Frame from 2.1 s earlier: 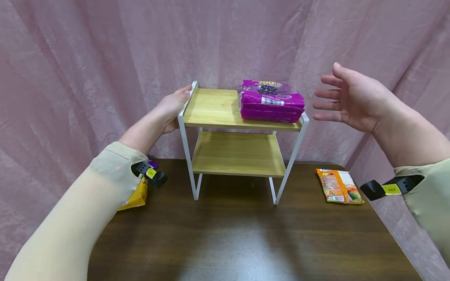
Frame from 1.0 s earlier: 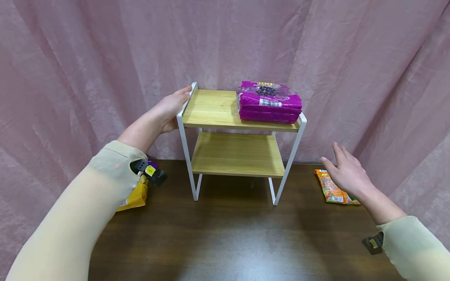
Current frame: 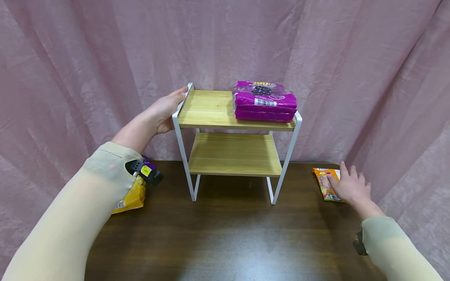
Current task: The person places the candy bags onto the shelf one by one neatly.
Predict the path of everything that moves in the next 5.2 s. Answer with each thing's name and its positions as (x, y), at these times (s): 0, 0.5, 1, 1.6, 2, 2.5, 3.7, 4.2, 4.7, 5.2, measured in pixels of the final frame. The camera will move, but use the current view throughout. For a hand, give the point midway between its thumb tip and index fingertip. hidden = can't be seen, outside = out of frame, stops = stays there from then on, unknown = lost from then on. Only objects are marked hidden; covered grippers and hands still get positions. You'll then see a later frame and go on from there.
orange Fox's candy bag: (335, 185) (335, 185) (336, 184) (336, 184) (335, 184) (334, 184) (330, 186) (326, 187) (324, 188) (322, 190)
right hand: (332, 167) (324, 175) (323, 175) (323, 174) (322, 176) (323, 177) (317, 179) (312, 179) (311, 180) (309, 183)

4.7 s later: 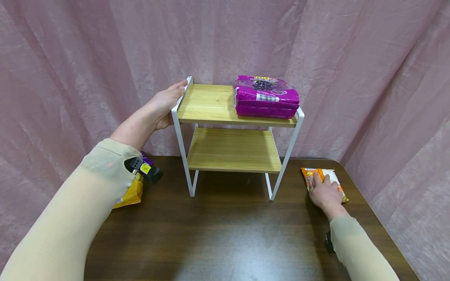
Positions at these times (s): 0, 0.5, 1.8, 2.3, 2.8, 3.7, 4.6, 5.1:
orange Fox's candy bag: (323, 185) (322, 186) (319, 190) (318, 192) (316, 195) (315, 200) (312, 205) (311, 209)
right hand: (310, 176) (308, 179) (305, 183) (303, 186) (302, 188) (300, 193) (298, 199) (296, 203)

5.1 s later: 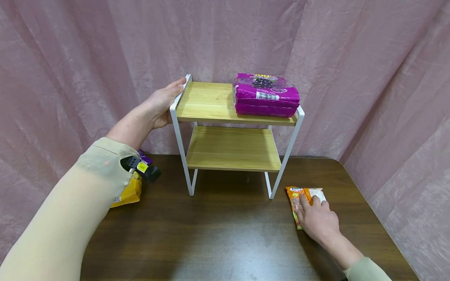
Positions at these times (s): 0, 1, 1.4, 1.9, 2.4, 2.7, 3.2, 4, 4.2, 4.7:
orange Fox's candy bag: (310, 208) (306, 216) (304, 220) (299, 225) (291, 229) (285, 231) (276, 231) (270, 228) stops
right hand: (296, 202) (292, 211) (289, 216) (284, 220) (277, 224) (271, 226) (261, 225) (249, 229) (249, 229) (254, 227)

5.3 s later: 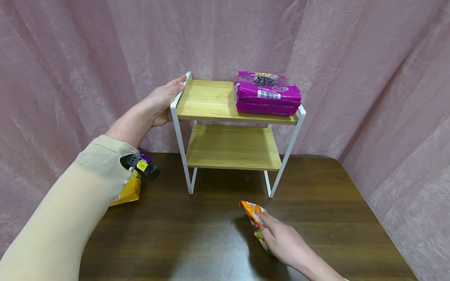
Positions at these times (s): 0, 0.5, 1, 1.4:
orange Fox's candy bag: (259, 226) (259, 226) (249, 229) (247, 230)

